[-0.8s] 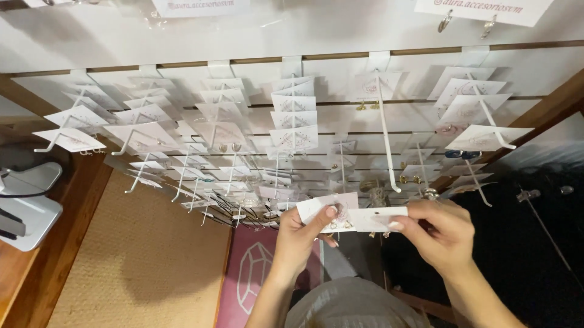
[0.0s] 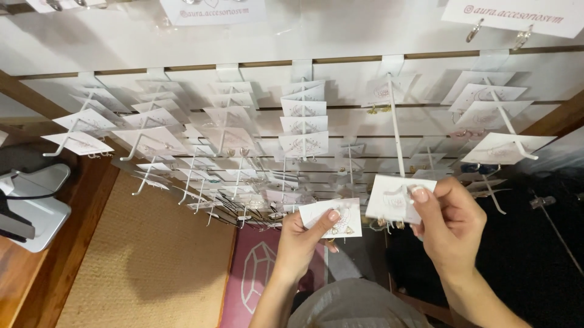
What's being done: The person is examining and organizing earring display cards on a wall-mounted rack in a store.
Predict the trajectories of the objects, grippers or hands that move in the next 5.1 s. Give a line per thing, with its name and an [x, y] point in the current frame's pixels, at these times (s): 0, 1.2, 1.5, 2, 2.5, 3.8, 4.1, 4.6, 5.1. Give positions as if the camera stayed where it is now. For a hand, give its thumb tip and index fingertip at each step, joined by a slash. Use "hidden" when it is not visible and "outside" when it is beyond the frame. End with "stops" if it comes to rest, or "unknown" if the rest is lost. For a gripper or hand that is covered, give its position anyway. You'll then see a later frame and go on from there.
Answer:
white earring card with small metallic earrings: [400, 200] [391, 115] stops
white earring card with gold heart earrings: [341, 219] [353, 196] [369, 202] [405, 229] [406, 233] [391, 138] stops
white earring card with gold hoops: hidden hidden [340, 183] [351, 190] [348, 191] [358, 196] [390, 203] [410, 221] [401, 216]
white earring card with blue studs: hidden [316, 196] [311, 190] [323, 191] [319, 193] [326, 198] [334, 197] [340, 198] [342, 201]
left hand: [334, 217]/[338, 221] [335, 197]/[344, 195] [330, 187]/[340, 182] [343, 190]/[352, 194] [341, 191]/[350, 191] [349, 201]/[353, 200] [339, 189]/[350, 196] [346, 187]/[361, 192] [349, 192]/[357, 199]
right hand: [419, 190]/[420, 207] [368, 183]/[366, 179] [383, 192]/[384, 185] [424, 212]/[442, 208] [425, 217]/[428, 214] [376, 192]/[372, 184] [404, 197]/[404, 195] [426, 205]/[425, 209] [415, 198]/[415, 209]

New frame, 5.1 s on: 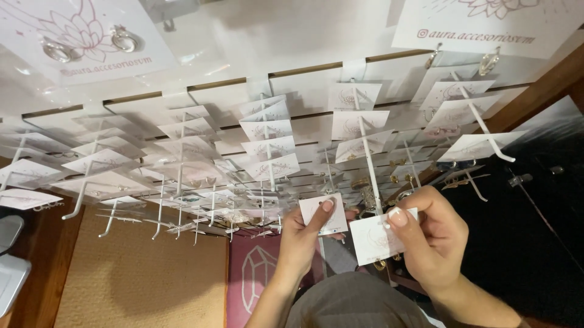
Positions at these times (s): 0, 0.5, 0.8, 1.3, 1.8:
white earring card with gold hoops: [383, 236] [364, 173] [369, 168] stops
white earring card with blue studs: [323, 215] [321, 217] [318, 216] [380, 256] [383, 231]
left hand: [329, 205]/[338, 210] [327, 206]/[340, 203] [322, 207]/[339, 207] [383, 255]/[377, 245] [367, 216]/[344, 244]
right hand: [396, 212]/[397, 222] [385, 162]/[385, 160] [386, 172]/[384, 168] [403, 247]/[403, 242] [400, 202]/[401, 214]

